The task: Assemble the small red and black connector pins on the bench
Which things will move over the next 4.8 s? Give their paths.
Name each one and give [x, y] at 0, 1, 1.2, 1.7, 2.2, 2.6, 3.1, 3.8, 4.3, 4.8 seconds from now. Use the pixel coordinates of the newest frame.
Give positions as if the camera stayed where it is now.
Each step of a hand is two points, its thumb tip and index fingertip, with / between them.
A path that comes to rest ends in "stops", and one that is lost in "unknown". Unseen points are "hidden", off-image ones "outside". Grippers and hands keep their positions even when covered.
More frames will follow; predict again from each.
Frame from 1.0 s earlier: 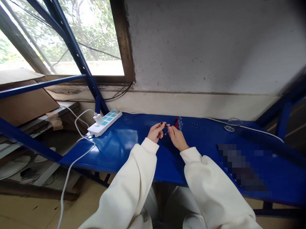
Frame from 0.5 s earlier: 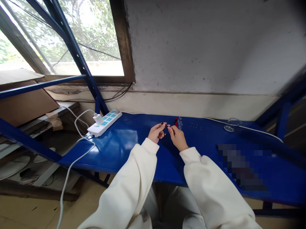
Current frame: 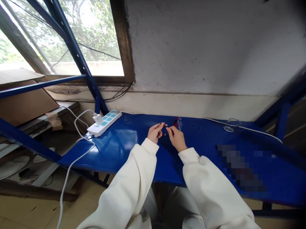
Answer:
small black connector pin: [162, 124] [161, 124] [161, 124] [158, 124] [161, 124] [163, 125] [152, 122] [172, 129] stops
small red connector pin: [168, 128] [169, 132] [169, 132] [169, 132] [169, 132] [169, 132] [169, 132] [183, 132] stops
left hand: [163, 124]/[165, 124] [160, 122]/[161, 124] [160, 122]/[161, 124] [157, 121]/[158, 123] [161, 122]/[162, 123] [166, 125]/[167, 126] [157, 121]/[157, 122] [176, 131]/[174, 133] [177, 133]/[173, 133] [176, 132]/[176, 127]
right hand: [168, 129]/[167, 131] [165, 130]/[166, 133] [165, 131]/[166, 133] [165, 131]/[166, 134] [166, 131]/[167, 132] [166, 131]/[166, 131] [166, 132]/[167, 132] [181, 133]/[181, 133] stops

